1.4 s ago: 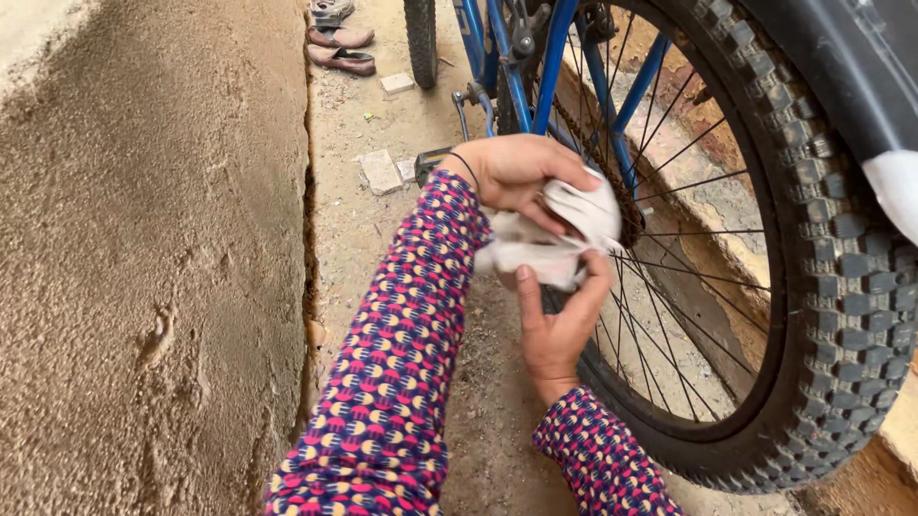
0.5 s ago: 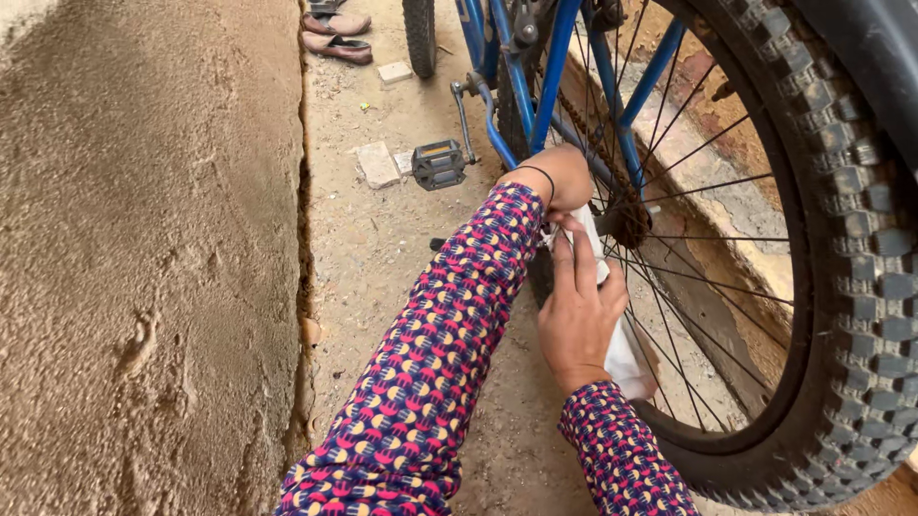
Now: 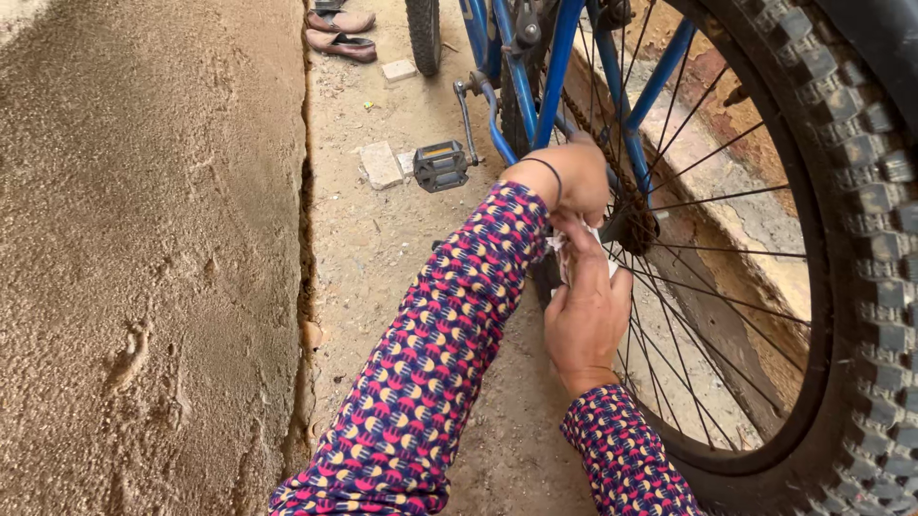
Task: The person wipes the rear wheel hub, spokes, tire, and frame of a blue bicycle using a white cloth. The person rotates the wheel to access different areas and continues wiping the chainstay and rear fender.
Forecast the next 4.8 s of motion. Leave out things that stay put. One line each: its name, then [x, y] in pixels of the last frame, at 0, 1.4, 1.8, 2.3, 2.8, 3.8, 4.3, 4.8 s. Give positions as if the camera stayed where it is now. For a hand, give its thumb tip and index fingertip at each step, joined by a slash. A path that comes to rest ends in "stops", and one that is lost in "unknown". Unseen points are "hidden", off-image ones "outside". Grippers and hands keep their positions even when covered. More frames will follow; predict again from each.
white cloth: [577, 255] [575, 282] [578, 267] [581, 247] [547, 359] [558, 254] [561, 291] [567, 231]
left hand: [578, 214]/[561, 190] [598, 207]/[597, 199] [594, 241]/[597, 213] [598, 184]/[583, 189] [570, 192]/[547, 194] [567, 197]/[544, 202] [569, 200]/[545, 206] [550, 202]/[547, 203]
right hand: [566, 289]/[577, 245] [562, 280]/[586, 259] [553, 278]/[595, 251] [567, 288]/[597, 255] [560, 338]/[587, 327] [563, 280]/[578, 249] [579, 318]/[576, 286] [543, 279]/[575, 224]

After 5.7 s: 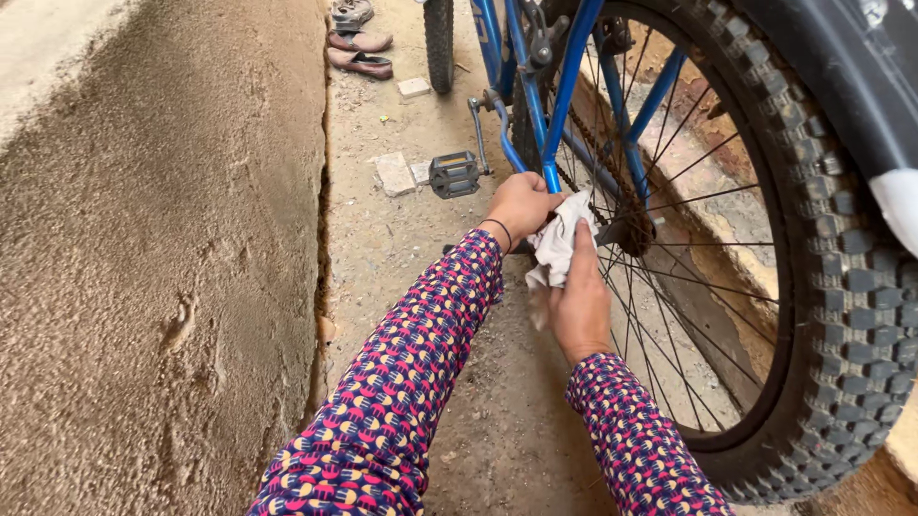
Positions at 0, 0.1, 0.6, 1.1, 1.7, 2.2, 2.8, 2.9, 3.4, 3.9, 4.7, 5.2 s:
white cloth: [556, 244] [557, 251] [548, 277] [548, 310] [486, 297] [506, 289] [527, 224] [541, 236] [477, 258] [533, 241] [505, 249] [511, 280]
left hand: [565, 199]/[545, 208] [566, 198]/[547, 202] [568, 194]/[546, 202] [566, 189]/[546, 197] [511, 243]/[514, 260] [481, 291]/[518, 302] [542, 248]/[527, 222] [553, 263]/[543, 224] [495, 251]/[486, 237] [528, 256]/[512, 224] [529, 252]/[530, 243] [529, 296]/[510, 272]
right hand: [552, 273]/[587, 218] [546, 278]/[588, 225] [560, 242]/[575, 213] [558, 331]/[572, 293] [494, 269]/[508, 242] [517, 296]/[506, 274] [552, 286]/[562, 267] [564, 286]/[576, 265] [576, 273]/[590, 257] [579, 268]/[591, 253] [589, 263]/[596, 253] [589, 265]/[590, 255]

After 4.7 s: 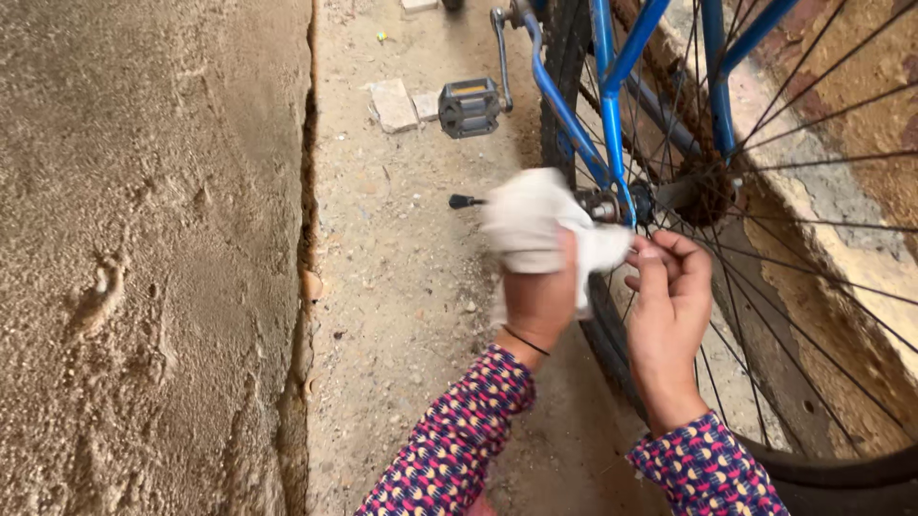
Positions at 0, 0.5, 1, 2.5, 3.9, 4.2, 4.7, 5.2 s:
white cloth: [542, 226] [538, 264] [539, 213] [559, 212] [484, 222] [491, 213] [474, 239] [563, 204]
left hand: [573, 233]/[575, 221] [560, 285]/[537, 254] [559, 221]/[540, 199] [579, 210]/[569, 178] [492, 215]/[474, 211] [469, 202]/[466, 192] [475, 208]/[474, 214] [565, 226]/[546, 188]
right hand: [653, 253]/[661, 239] [655, 255]/[655, 242] [644, 252]/[639, 234] [619, 241]/[616, 232] [616, 190]/[591, 195] [612, 191]/[586, 196] [604, 190]/[580, 194] [614, 201]/[597, 193]

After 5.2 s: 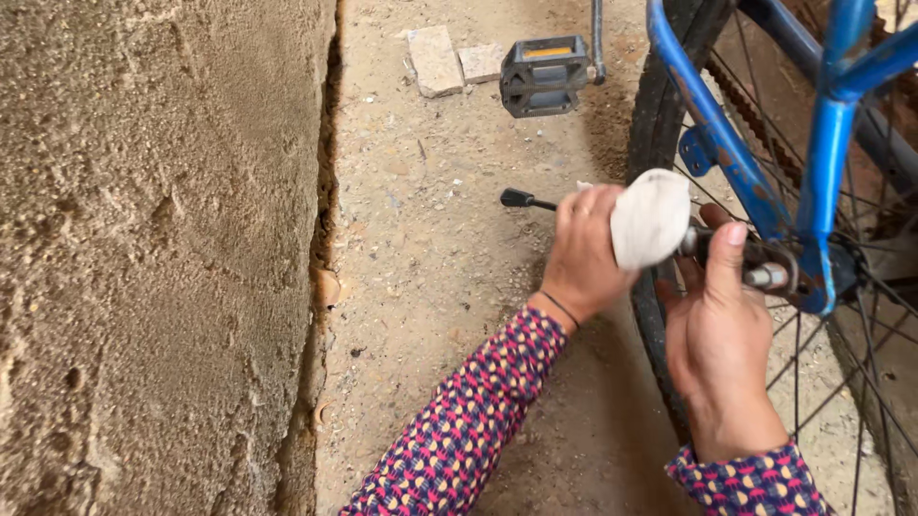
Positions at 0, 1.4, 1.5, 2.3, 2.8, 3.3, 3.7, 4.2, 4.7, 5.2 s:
white cloth: [645, 219] [649, 233] [664, 250] [790, 326] [716, 363] [791, 372] [815, 347] [798, 346] [789, 338] [779, 329]
left hand: [644, 247]/[624, 197] [659, 228]/[665, 233] [663, 241]/[667, 223] [774, 371]/[758, 331] [720, 270]/[681, 256] [807, 413]/[800, 391] [806, 424]/[799, 377] [784, 405]/[764, 337] [781, 399]/[764, 326] [778, 388]/[754, 314]
right hand: [742, 237]/[704, 215] [688, 259]/[627, 255] [674, 289]/[628, 273] [736, 372]/[699, 348] [791, 367]/[738, 362] [843, 344]/[843, 340] [808, 345]/[836, 259] [780, 328]/[838, 238] [778, 315]/[847, 232] [783, 306]/[827, 226]

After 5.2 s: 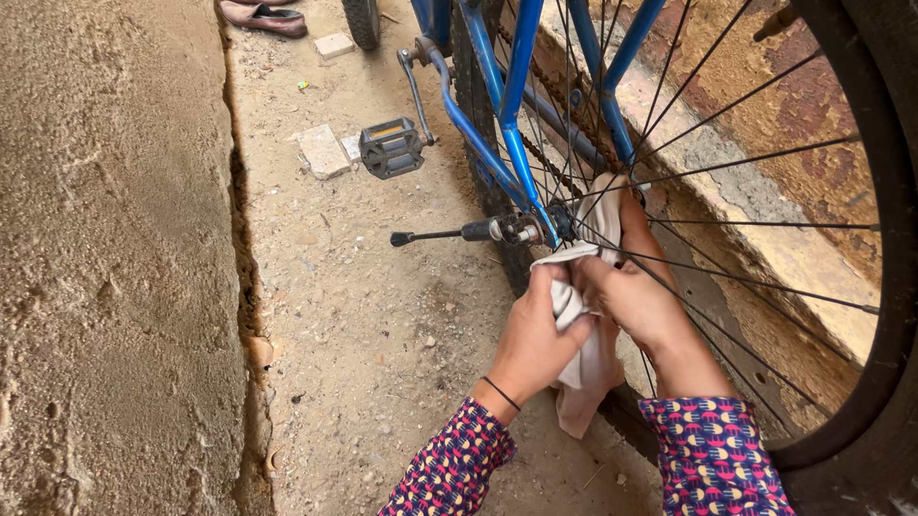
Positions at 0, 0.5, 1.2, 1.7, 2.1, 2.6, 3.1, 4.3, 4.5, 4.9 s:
white cloth: [585, 280] [573, 271] [575, 274] [578, 273] [580, 276] [577, 280] [581, 284] [515, 317] [518, 293] [544, 290]
left hand: [589, 320]/[565, 273] [575, 297]/[566, 230] [580, 312]/[575, 249] [580, 307]/[574, 245] [585, 308]/[579, 247] [585, 320]/[575, 254] [589, 317]/[570, 253] [503, 322]/[522, 306] [526, 299]/[536, 286] [563, 251]/[560, 235]
right hand: [582, 263]/[602, 202] [582, 253]/[588, 232] [578, 261]/[592, 226] [583, 257]/[610, 190] [584, 257]/[599, 193] [578, 271]/[583, 263] [575, 270]/[571, 251] [491, 325]/[490, 295] [483, 328]/[488, 306] [566, 310]/[580, 301]

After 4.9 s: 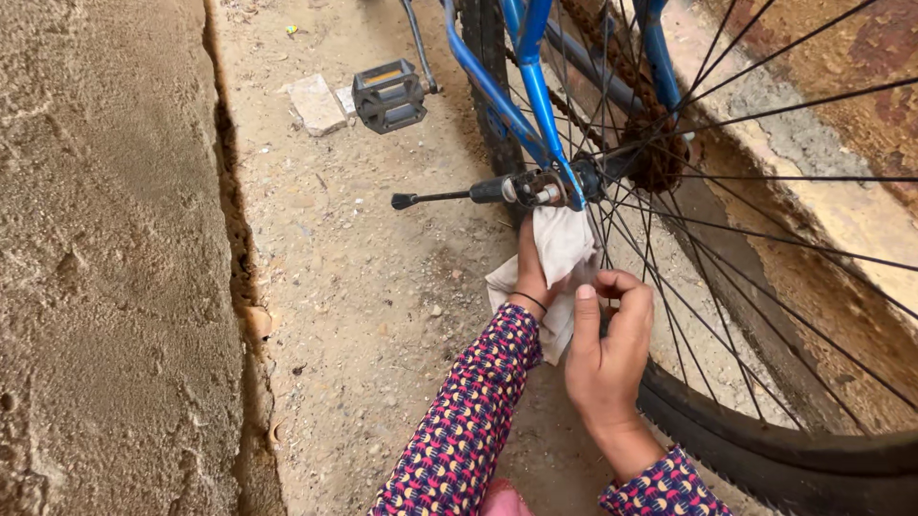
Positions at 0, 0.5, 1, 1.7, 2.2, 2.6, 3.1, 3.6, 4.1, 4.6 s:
white cloth: [555, 265] [550, 283] [574, 272] [584, 247] [560, 279] [564, 263] [547, 287] [555, 312] [561, 253] [559, 251]
left hand: [576, 222]/[573, 204] [562, 264]/[556, 244] [577, 234]/[569, 232] [591, 225]/[585, 207] [582, 271]/[565, 271] [564, 233]/[561, 218] [554, 266]/[550, 248] [588, 316]/[585, 301] [573, 257]/[573, 242] [584, 241]/[567, 226]
right hand: [587, 290]/[601, 280] [601, 294]/[606, 287] [611, 295]/[615, 289] [607, 293]/[603, 291] [620, 293]/[613, 292] [633, 289]/[642, 280] [602, 301]/[611, 292] [602, 316]/[601, 309] [611, 311]/[605, 305] [611, 309]/[602, 305]

